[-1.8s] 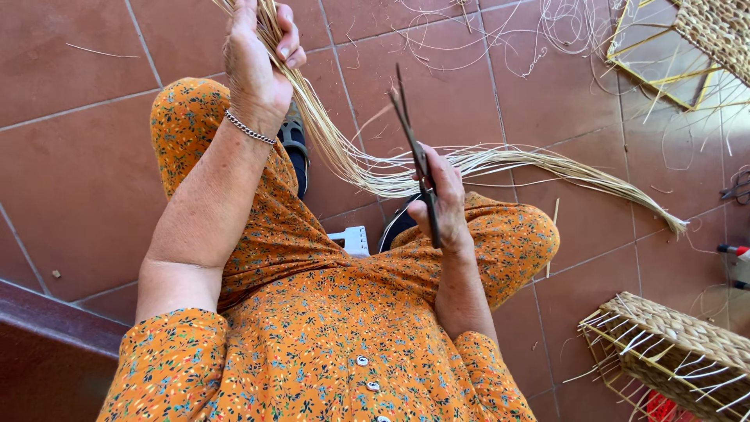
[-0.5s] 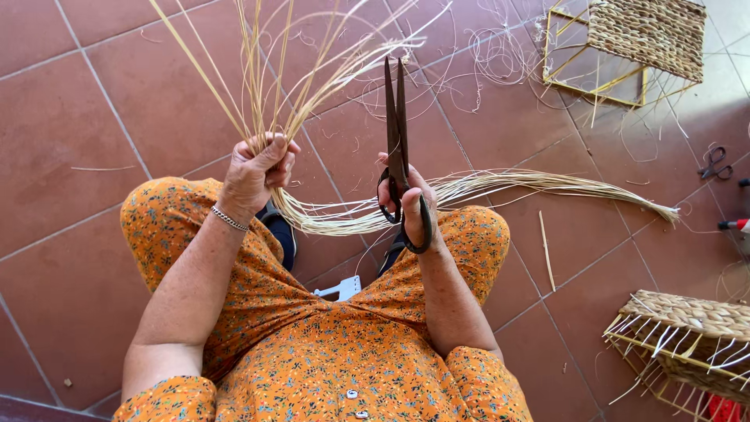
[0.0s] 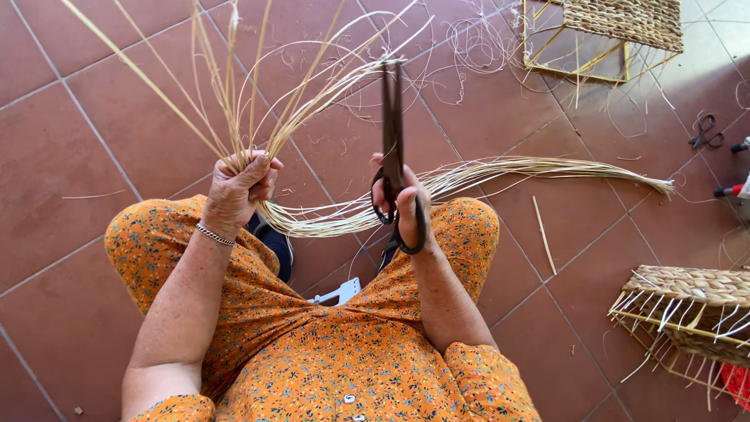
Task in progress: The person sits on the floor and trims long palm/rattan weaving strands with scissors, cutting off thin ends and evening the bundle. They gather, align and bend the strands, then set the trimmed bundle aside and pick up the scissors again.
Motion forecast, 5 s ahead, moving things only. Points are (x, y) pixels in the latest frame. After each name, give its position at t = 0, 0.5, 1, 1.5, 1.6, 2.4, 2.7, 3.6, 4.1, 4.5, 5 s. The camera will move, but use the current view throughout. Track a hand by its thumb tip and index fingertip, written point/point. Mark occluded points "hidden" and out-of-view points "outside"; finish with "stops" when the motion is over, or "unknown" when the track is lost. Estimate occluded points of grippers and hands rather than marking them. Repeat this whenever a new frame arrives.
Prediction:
large black-handled scissors: (394, 162) (427, 137) (456, 141) (373, 135) (366, 128) (368, 117) (439, 125) (405, 164) (403, 160) (411, 160) (423, 152)
left hand: (261, 158)/(274, 166) (266, 170)/(274, 179) (268, 165)/(277, 175) (289, 164)/(297, 173) (294, 166)/(302, 175) (303, 172)/(310, 179) (288, 161)/(298, 172) (248, 150)/(264, 161) (257, 160)/(269, 171) (261, 154)/(272, 166) (266, 164)/(277, 175)
right hand: (413, 190)/(378, 157) (444, 161)/(417, 126) (459, 162)/(434, 134) (376, 158)/(366, 125) (378, 151)/(355, 123) (377, 137)/(355, 124) (451, 142)/(419, 115) (415, 179)/(390, 158) (415, 171)/(388, 162) (409, 182)/(400, 158) (424, 170)/(413, 146)

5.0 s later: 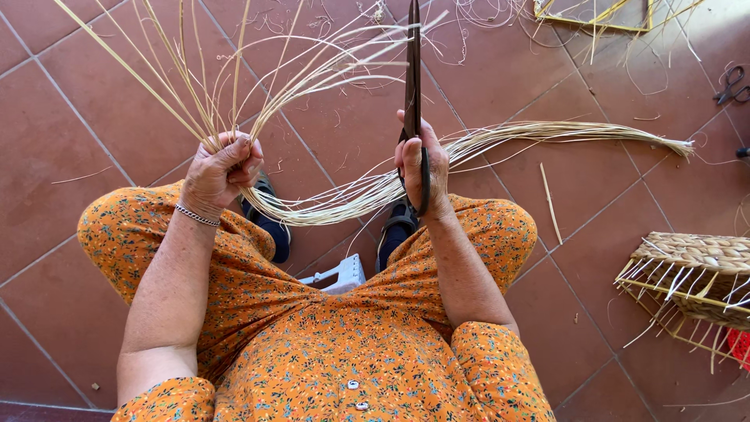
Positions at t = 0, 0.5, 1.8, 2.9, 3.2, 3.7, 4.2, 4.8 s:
bundle of long pale weaving strands: (334, 205) (327, 207) (368, 160) (367, 141) (357, 133) (352, 132) (351, 139) (352, 141)
large black-handled scissors: (412, 120) (456, 122) (369, 115) (477, 109) (455, 137) (399, 207) stops
left hand: (240, 139)/(253, 151) (221, 125)/(237, 139) (179, 99)/(213, 73) (285, 121)/(300, 114) (253, 112)/(271, 102) (248, 103)/(261, 96) (255, 111)/(267, 105) (251, 114)/(259, 107)
right hand: (413, 140)/(403, 113) (469, 133)/(434, 113) (347, 138)/(352, 122) (444, 101)/(472, 83) (437, 144)/(442, 131) (399, 223)/(394, 206) (390, 225)/(390, 202) (395, 226)/(398, 203)

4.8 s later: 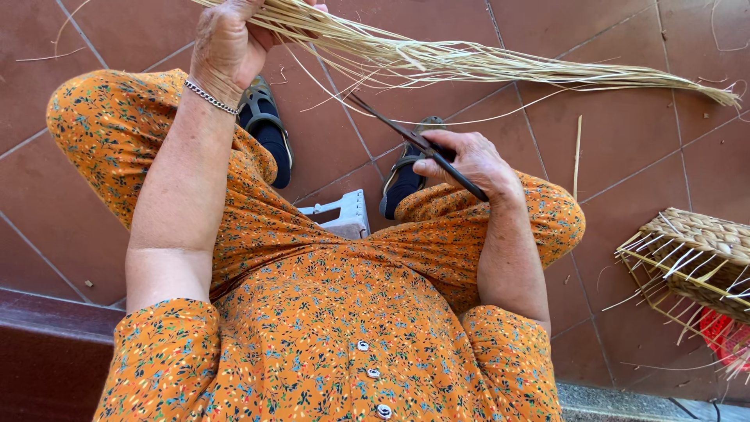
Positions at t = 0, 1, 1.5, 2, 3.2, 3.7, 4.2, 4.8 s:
bundle of long pale weaving strands: (381, 52) (378, 53) (383, 51) (383, 50) (377, 56) (365, 46) (357, 48) (361, 53)
large black-handled scissors: (420, 143) (413, 139) (406, 141) (431, 141) (415, 142) (465, 140) (442, 140) (434, 137)
right hand: (416, 169)/(424, 141) (403, 162)/(411, 135) (395, 162)/(410, 148) (425, 175)/(439, 143) (402, 163)/(416, 153) (451, 169)/(468, 144) (429, 163)/(446, 154) (421, 158)/(442, 152)

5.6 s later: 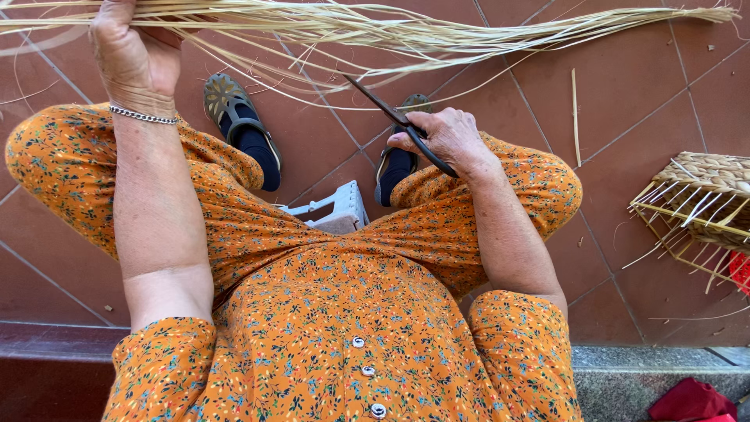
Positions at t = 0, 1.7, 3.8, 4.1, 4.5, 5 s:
bundle of long pale weaving strands: (316, 26) (308, 17) hidden (303, 17) (301, 18) (297, 22)
large black-handled scissors: (402, 121) (414, 107) (410, 114) (402, 114) (415, 112) (410, 112)
right hand: (390, 140)/(410, 135) (408, 126)/(414, 119) (403, 144)/(418, 121) (393, 145)/(413, 123) (410, 146)/(423, 110) (401, 136)/(410, 115)

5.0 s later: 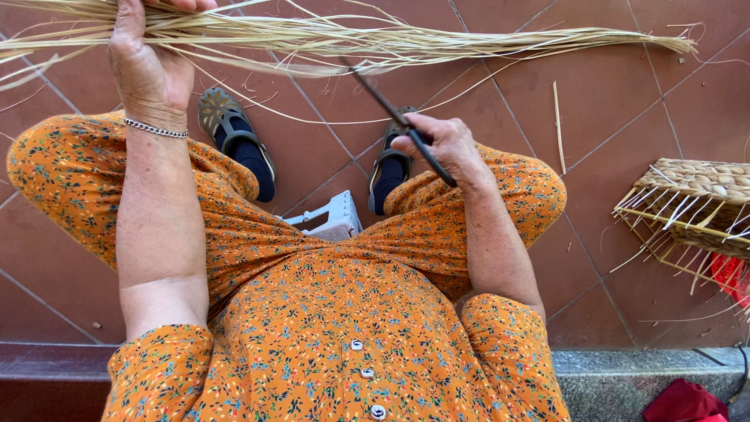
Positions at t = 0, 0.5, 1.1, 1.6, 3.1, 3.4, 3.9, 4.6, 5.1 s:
bundle of long pale weaving strands: (293, 35) (298, 27) outside (328, 89) (256, 135) (273, 137) (323, 114) (262, 91) (217, 79)
large black-handled scissors: (402, 121) (460, 71) (490, 105) (504, 79) (495, 81) (497, 81) (499, 89) (415, 94) (427, 118)
left hand: outside/(168, 4) outside outside (25, 118)/(81, 117) outside/(28, 181) (67, 165)/(33, 156) (346, 129)/(359, 100) (314, 134)/(293, 41) (256, 72)/(243, 67)
right hand: (394, 144)/(401, 123) (454, 90)/(456, 71) (515, 70)/(485, 81) (506, 29)/(507, 34) (498, 49)/(496, 28) (494, 61)/(509, 33) (495, 67)/(501, 41) (397, 96)/(391, 85) (456, 114)/(414, 98)

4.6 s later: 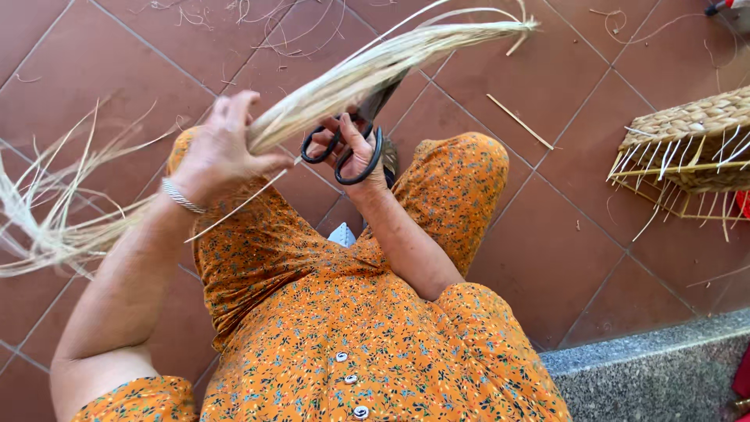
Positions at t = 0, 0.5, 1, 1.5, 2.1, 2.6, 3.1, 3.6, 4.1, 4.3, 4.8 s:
bundle of long pale weaving strands: (240, 143) (204, 144) (226, 203) (284, 184) (264, 211) (260, 219) (253, 224) (266, 203) stops
large black-handled scissors: (364, 115) (379, 130) (389, 111) (374, 131) (389, 149) (434, 152) (411, 186) (409, 193) (425, 187) (399, 172) (371, 178)
left hand: (287, 164)/(254, 99) (234, 131)/(223, 130) (196, 235)/(175, 202) (313, 155)/(309, 139) (302, 163)/(307, 166) (317, 173)/(311, 170) (334, 196)/(318, 180) (381, 117)/(365, 115) (332, 95)/(333, 102) (284, 130)/(287, 136) (190, 132)/(198, 141)
right hand: (350, 120)/(344, 114) (400, 119)/(367, 119) (370, 114)/(377, 91) (331, 150)/(333, 133) (364, 179)/(374, 155) (424, 189)/(450, 142) (408, 222)/(423, 176) (402, 227)/(420, 182) (416, 221)/(433, 174) (394, 209)/(408, 154) (371, 209)/(373, 160)

